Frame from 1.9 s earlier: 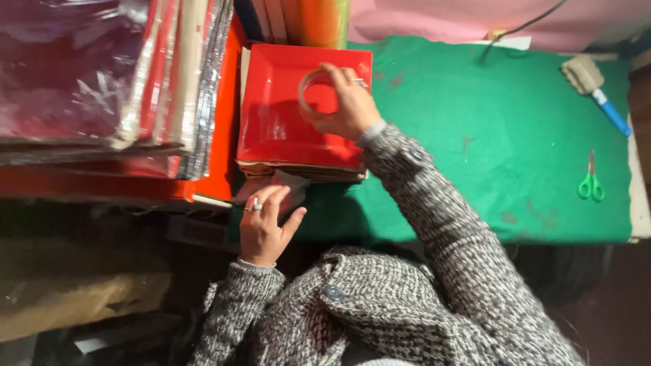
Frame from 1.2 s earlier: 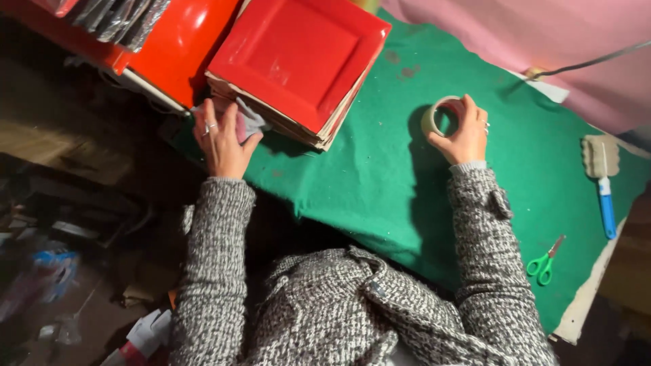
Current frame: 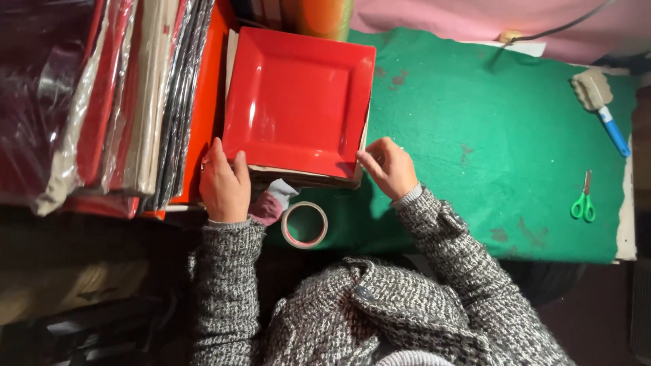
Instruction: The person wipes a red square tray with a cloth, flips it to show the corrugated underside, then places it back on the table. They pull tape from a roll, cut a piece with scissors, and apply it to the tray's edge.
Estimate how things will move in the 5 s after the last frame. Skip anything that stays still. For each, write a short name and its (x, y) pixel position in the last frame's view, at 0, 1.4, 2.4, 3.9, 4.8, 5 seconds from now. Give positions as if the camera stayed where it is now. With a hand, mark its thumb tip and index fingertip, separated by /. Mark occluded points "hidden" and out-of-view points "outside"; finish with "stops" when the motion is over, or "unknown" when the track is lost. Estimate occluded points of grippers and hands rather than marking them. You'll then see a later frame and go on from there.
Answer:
gray and pink cloth: (272, 201) (272, 201) (272, 201) (287, 155) (373, 205) (383, 203)
red square tray with corrugated backing: (299, 103) (309, 103) (390, 154) (408, 155) stops
left hand: (240, 150)/(215, 137) (236, 137)/(219, 123) (337, 164)/(340, 154) (297, 168)/(276, 154) (389, 227)/(392, 218) (393, 237)/(379, 199)
right hand: (359, 153)/(371, 151) (353, 130)/(345, 117) (435, 178)/(429, 158) (403, 211)/(411, 156) (383, 253)/(387, 218) (395, 215)/(390, 196)

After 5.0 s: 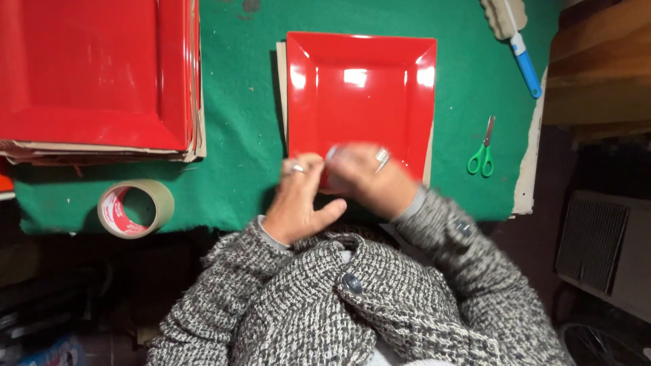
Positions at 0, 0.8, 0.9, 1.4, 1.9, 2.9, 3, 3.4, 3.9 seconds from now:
gray and pink cloth: (336, 163) (331, 102) (330, 130) (323, 60) (303, 107) (312, 162) (311, 162) (301, 44) (415, 69)
left hand: (342, 205)/(326, 161) (310, 190)/(286, 151) (310, 188)/(284, 151) (307, 188)/(288, 152) (305, 188)/(289, 152) (302, 189)/(292, 153) (303, 190)/(293, 155) (305, 187)/(293, 153) (304, 186)/(298, 159)
right hand: (345, 179)/(334, 159) (324, 125)/(313, 103) (325, 152)/(314, 133) (322, 83)/(313, 65) (306, 120)/(291, 106) (320, 181)/(301, 170) (320, 181)/(298, 169) (305, 58)/(291, 41) (413, 67)/(403, 49)

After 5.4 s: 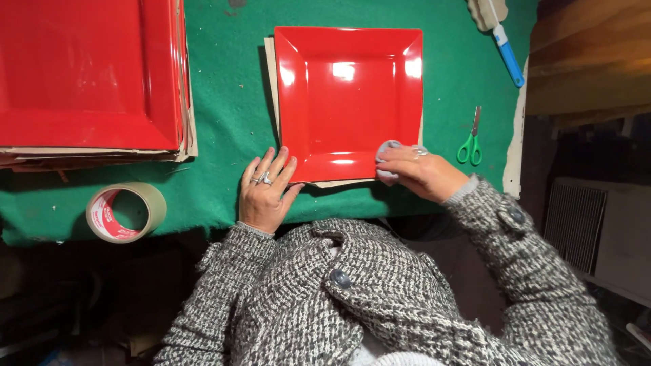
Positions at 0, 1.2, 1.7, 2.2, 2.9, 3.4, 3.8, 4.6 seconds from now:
gray and pink cloth: (390, 161) (333, 146) (307, 91) (338, 81) (393, 160) (315, 165) (342, 142) (306, 164)
right hand: (398, 178)/(382, 166) (336, 165)/(323, 155) (305, 111)/(303, 100) (331, 90)/(334, 73) (391, 162)/(392, 152) (317, 177)/(310, 158) (342, 138)/(338, 122) (316, 174)/(301, 161)

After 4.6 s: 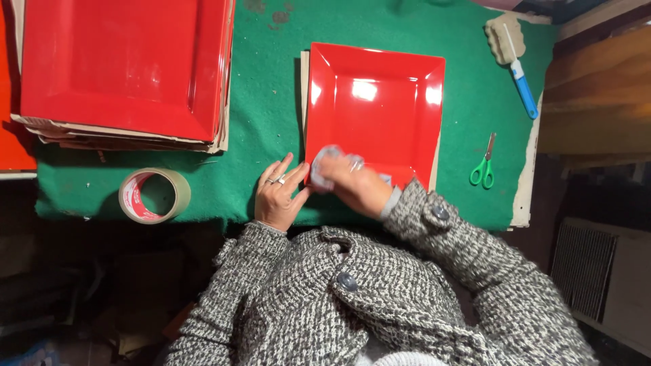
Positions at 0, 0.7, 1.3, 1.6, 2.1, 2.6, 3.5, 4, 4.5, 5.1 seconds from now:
gray and pink cloth: (328, 168) (329, 120) (320, 55) (376, 70) (427, 118) (386, 167) (440, 181) (413, 163) (307, 183) (64, 29)
left hand: (306, 188)/(306, 164) (315, 187)/(304, 163) (317, 186)/(305, 163) (315, 188)/(303, 165) (316, 186)/(306, 164) (318, 184)/(308, 162) (316, 183)/(306, 159) (357, 214)/(340, 152) (300, 155)/(320, 142) (85, 29)/outside
right hand: (336, 178)/(323, 164) (336, 144)/(320, 129) (320, 65)/(309, 46) (380, 72)/(369, 55) (425, 126)/(419, 108) (377, 188)/(368, 170) (433, 193)/(426, 175) (435, 153)/(419, 132) (331, 214)/(306, 175) (344, 197)/(341, 168)

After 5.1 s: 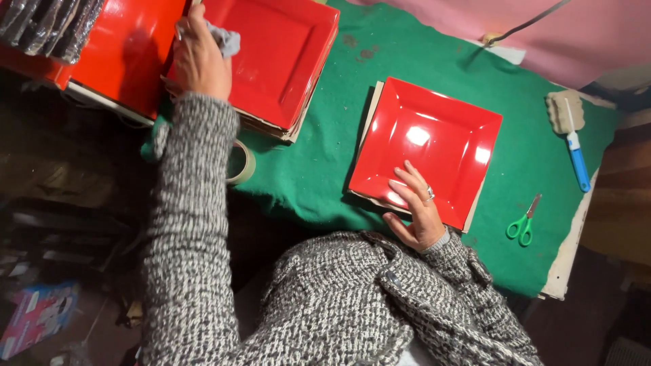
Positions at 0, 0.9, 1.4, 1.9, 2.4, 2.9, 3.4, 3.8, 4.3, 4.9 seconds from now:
roll of packing tape: (234, 163) (232, 156) (354, 180) (346, 134) (336, 149) (327, 162) stops
gray and pink cloth: (219, 41) (234, 56) stops
red square tray with corrugated backing: (426, 153) (426, 153) (426, 153) (426, 153) (426, 153) (416, 155) (463, 135) (459, 148) (464, 147) (458, 144)
left hand: (224, 46)/(196, 7) (260, 175)/(218, 129) (347, 213)/(339, 145) (345, 160)/(326, 104) (341, 170)/(331, 119) (361, 122)/(353, 126) (378, 114)/(381, 106) (372, 129)/(379, 116) (374, 125)/(385, 116) (371, 126)/(372, 116)
right hand: (386, 213)/(391, 183) (390, 212)/(392, 186) (391, 214)/(392, 183) (427, 208)/(438, 184) (478, 190)/(493, 176) (467, 167)/(468, 165) (511, 182)/(524, 176) (500, 177)/(516, 165) (504, 173)/(518, 161) (533, 178)/(517, 169)

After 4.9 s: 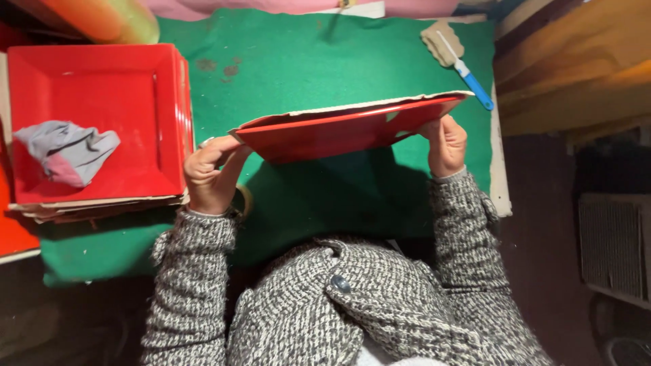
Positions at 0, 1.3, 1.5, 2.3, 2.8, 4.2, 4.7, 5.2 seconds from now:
red square tray with corrugated backing: (343, 128) (341, 127) (338, 129) (336, 146) (334, 153) (330, 156) (330, 152) (329, 150)
left hand: (252, 148)/(247, 140) (276, 133)/(276, 111) (271, 132)/(269, 110) (276, 193)/(288, 182) (293, 207)/(297, 196) (284, 226)/(284, 225) (317, 220)/(316, 192) (323, 219)/(328, 189)
right hand: (437, 120)/(422, 116) (433, 109)/(432, 89) (427, 114)/(429, 97) (413, 165)/(413, 164) (406, 179)/(392, 168) (406, 182)/(394, 172) (379, 209)/(390, 164) (379, 209)/(365, 180)

